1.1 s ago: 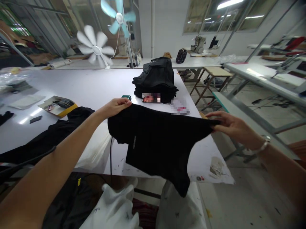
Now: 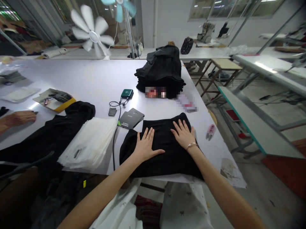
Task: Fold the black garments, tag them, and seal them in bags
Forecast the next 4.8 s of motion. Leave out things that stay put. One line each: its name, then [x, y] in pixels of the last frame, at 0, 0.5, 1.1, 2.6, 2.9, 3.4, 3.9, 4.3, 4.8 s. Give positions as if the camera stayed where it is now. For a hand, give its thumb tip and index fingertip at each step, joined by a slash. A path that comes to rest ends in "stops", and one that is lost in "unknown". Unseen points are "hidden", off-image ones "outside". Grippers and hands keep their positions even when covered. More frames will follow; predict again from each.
left hand: [163, 150]/[155, 130] [152, 122]/[149, 123] [138, 124]/[138, 124] [125, 144]/[117, 140] [123, 160]/[118, 158] [125, 162]/[116, 169] [120, 157]/[116, 158] [113, 148]/[113, 147] [129, 134]/[125, 137]
right hand: [170, 131]/[171, 122] [156, 128]/[154, 121] [166, 123]/[169, 115] [131, 163]/[128, 149] [132, 165]/[128, 157] [131, 166]/[127, 157] [130, 170]/[125, 159] [135, 193]/[127, 168] [133, 197]/[127, 174]

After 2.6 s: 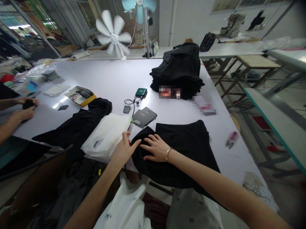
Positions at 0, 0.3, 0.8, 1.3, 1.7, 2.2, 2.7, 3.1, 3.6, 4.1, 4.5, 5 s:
black garment: [179, 151] [180, 153] [178, 153] [178, 152] [177, 156] [177, 156] [174, 158] [171, 154] [173, 159] [179, 153] [174, 145] [174, 148]
left hand: [138, 142]/[131, 136] [136, 156]/[132, 153] [138, 158]/[130, 163] [134, 152]/[131, 153] [128, 143]/[128, 142] [143, 132]/[138, 134] [136, 145]/[134, 139] [134, 164]/[144, 155] [134, 171]/[146, 158] [137, 152]/[139, 153] [142, 136]/[141, 140] [141, 136]/[139, 139]
right hand: [144, 160]/[141, 146] [144, 162]/[141, 154] [143, 163]/[140, 154] [143, 167]/[138, 155] [146, 190]/[140, 165] [144, 193]/[139, 170] [143, 143]/[143, 140] [198, 178]/[190, 157] [225, 190]/[203, 176] [215, 156]/[209, 154] [205, 144]/[204, 142] [210, 148]/[213, 148]

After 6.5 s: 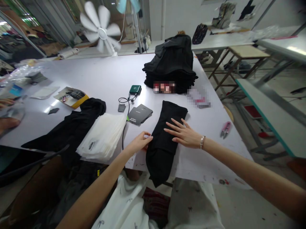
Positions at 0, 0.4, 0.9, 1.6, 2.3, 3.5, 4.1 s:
black garment: [165, 141] [166, 137] [171, 138] [174, 137] stops
left hand: [153, 137]/[151, 138] [153, 164]/[147, 174] [166, 145]/[171, 136] [164, 165]/[168, 155] [179, 150]/[175, 145] [177, 145]/[175, 145] [170, 142]/[170, 129]
right hand: [173, 140]/[165, 132] [168, 161]/[157, 151] [175, 190]/[161, 174] [183, 158]/[178, 155] [185, 149]/[186, 148] [187, 142]/[186, 135] [185, 144]/[184, 136]

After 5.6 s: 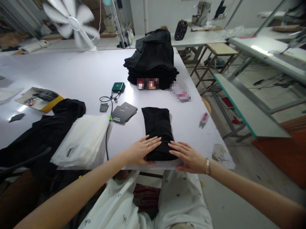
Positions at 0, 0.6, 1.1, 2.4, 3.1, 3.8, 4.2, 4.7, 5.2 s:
black garment: [158, 132] [161, 145] [161, 137] [154, 137] [152, 145] [153, 143] [153, 143] [153, 143] [154, 139]
large black card with green corner: [123, 113] [123, 113] [123, 113] [123, 113] [123, 113] [123, 112] [122, 113] [152, 122] [155, 138]
left hand: [153, 166]/[162, 143] [154, 165]/[163, 153] [153, 134]/[158, 132] [154, 125]/[150, 126] [153, 125]/[148, 121] [123, 125]/[117, 117] [127, 128]/[120, 121] [137, 130]/[131, 116] [166, 158]/[159, 136]
right hand: [178, 172]/[169, 154] [173, 167]/[167, 150] [167, 151]/[164, 138] [156, 127]/[160, 125] [158, 129]/[159, 133] [132, 111]/[133, 109] [122, 113]/[125, 107] [155, 120]/[156, 116] [160, 136]/[158, 127]

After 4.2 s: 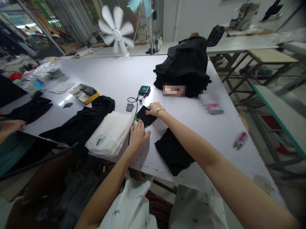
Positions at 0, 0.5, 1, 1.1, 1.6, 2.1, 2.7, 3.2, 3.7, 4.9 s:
black garment: [174, 153] [174, 153] [177, 149] [176, 149] [173, 147] [168, 143] [177, 152] [181, 149] [182, 150] [185, 154]
large black card with green corner: [146, 116] [178, 131] [179, 148] [178, 148] [175, 144] [170, 148] [175, 151] [182, 151] [180, 151] [182, 154]
small black tag: [130, 107] [130, 107] [130, 107] [130, 107] [130, 107] [129, 107] [147, 112] [185, 151] [185, 152] [188, 156]
left hand: [149, 131]/[143, 123] [162, 136]/[160, 121] [190, 174]/[184, 147] [192, 177]/[185, 148] [181, 161]/[183, 150] [185, 167]/[189, 152] [187, 168]/[189, 152] [185, 163]/[181, 139] [186, 165]/[184, 147] [187, 169]/[185, 149]
right hand: [146, 115]/[149, 111] [183, 129]/[183, 126] [184, 147]/[182, 137] [184, 147]/[183, 135] [180, 151]/[174, 139] [130, 107]/[133, 106] [145, 111]/[146, 111] [189, 151]/[191, 149] unknown

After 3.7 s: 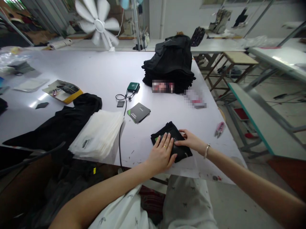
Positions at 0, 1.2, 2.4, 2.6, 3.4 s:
black garment: [172, 142] [176, 145] [174, 148] [176, 147] [179, 162]
large black card with green corner: [170, 143] [172, 146] [171, 149] [172, 149] [175, 165]
small black tag: [175, 144] [177, 147] [174, 149] [177, 149] [181, 163]
translucent plastic bag: [98, 133] [98, 133] [99, 136] [104, 146] [147, 144]
left hand: [176, 155]/[174, 139] [178, 159]/[175, 141] [91, 156]/[96, 148] [90, 154]/[97, 149] [160, 136]/[160, 135]

